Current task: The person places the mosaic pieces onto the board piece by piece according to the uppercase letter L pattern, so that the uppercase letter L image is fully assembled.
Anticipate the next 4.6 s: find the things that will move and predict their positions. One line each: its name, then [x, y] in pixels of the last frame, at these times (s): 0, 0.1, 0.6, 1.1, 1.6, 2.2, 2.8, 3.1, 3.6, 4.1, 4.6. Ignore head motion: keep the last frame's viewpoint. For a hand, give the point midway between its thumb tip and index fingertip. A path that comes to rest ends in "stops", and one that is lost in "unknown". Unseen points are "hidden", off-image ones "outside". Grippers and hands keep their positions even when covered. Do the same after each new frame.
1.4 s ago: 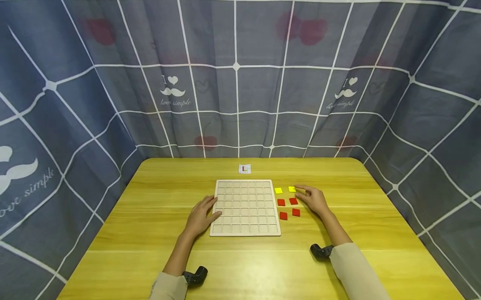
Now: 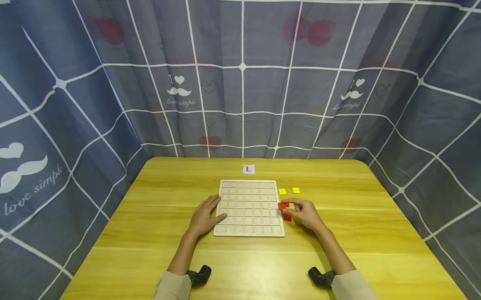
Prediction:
red square mosaic tile: [282, 206] [274, 205] [249, 186] [241, 189] stops
red square mosaic tile: [287, 217] [287, 217] [287, 217] [287, 217] [287, 217] [287, 217] [287, 217] [287, 216] [277, 198] [253, 186] [240, 193]
right hand: [281, 209] [274, 207] [248, 187] [239, 190] [239, 190] [262, 198] [287, 218] [287, 219] [276, 201] [252, 188] [238, 194]

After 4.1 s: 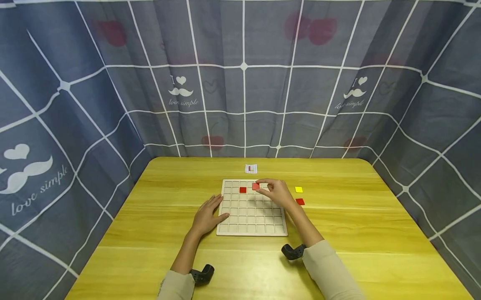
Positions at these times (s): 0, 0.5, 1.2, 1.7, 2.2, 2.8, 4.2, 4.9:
red square mosaic tile: [256, 186] [243, 192] [243, 196] stops
red square mosaic tile: [288, 202] [288, 202] [288, 202] [288, 202] [288, 202] [287, 201] [243, 203] [242, 204]
right hand: [254, 188] [241, 194] [241, 197] [254, 193] [286, 197] [287, 203] [241, 204] [246, 204]

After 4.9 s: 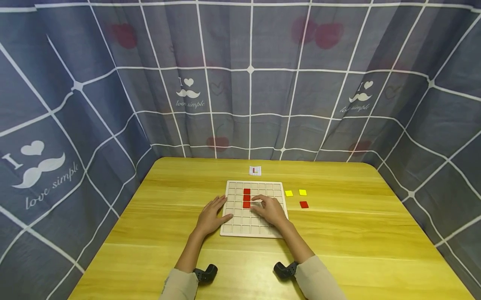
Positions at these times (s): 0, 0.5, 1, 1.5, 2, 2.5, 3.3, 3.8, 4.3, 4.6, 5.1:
red square mosaic tile: [304, 204] [304, 204] [304, 204] [303, 203] [286, 205] [262, 206] [246, 212] stops
right hand: [249, 206] [279, 201] [303, 204] [303, 206] [286, 209] [261, 210] [244, 214] [244, 214] [248, 212] [266, 203] [288, 194]

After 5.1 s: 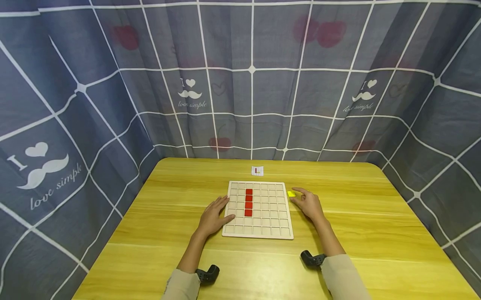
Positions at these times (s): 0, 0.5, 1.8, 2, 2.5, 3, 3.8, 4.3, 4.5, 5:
yellow square mosaic tile: [291, 194] [291, 194] [259, 211] stops
yellow square mosaic tile: [305, 193] [305, 193] [305, 193] [305, 193] [305, 193] [305, 193] [305, 193] [305, 192] [304, 194] [289, 197]
right hand: [290, 195] [291, 196] [257, 213] [256, 215] [255, 215] [257, 213] [304, 193] [306, 194] [306, 195] [290, 200]

